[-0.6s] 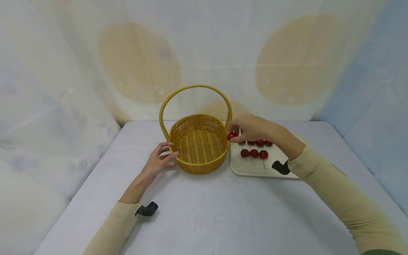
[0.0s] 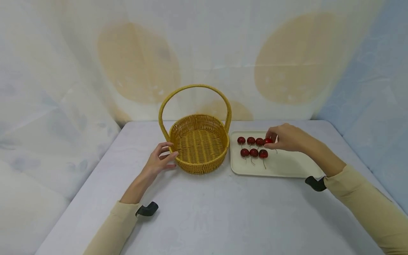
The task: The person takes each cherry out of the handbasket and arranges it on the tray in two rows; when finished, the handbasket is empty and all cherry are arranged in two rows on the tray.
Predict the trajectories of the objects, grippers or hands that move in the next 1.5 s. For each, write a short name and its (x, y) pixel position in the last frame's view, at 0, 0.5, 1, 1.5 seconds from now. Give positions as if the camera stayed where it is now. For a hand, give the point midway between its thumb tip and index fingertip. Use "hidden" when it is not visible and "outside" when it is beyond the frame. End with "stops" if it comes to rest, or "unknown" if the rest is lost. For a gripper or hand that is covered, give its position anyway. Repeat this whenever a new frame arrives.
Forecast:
dark red cherry: (269, 142) (275, 149) (273, 151) (272, 152)
right hand: (267, 145) (275, 151) stops

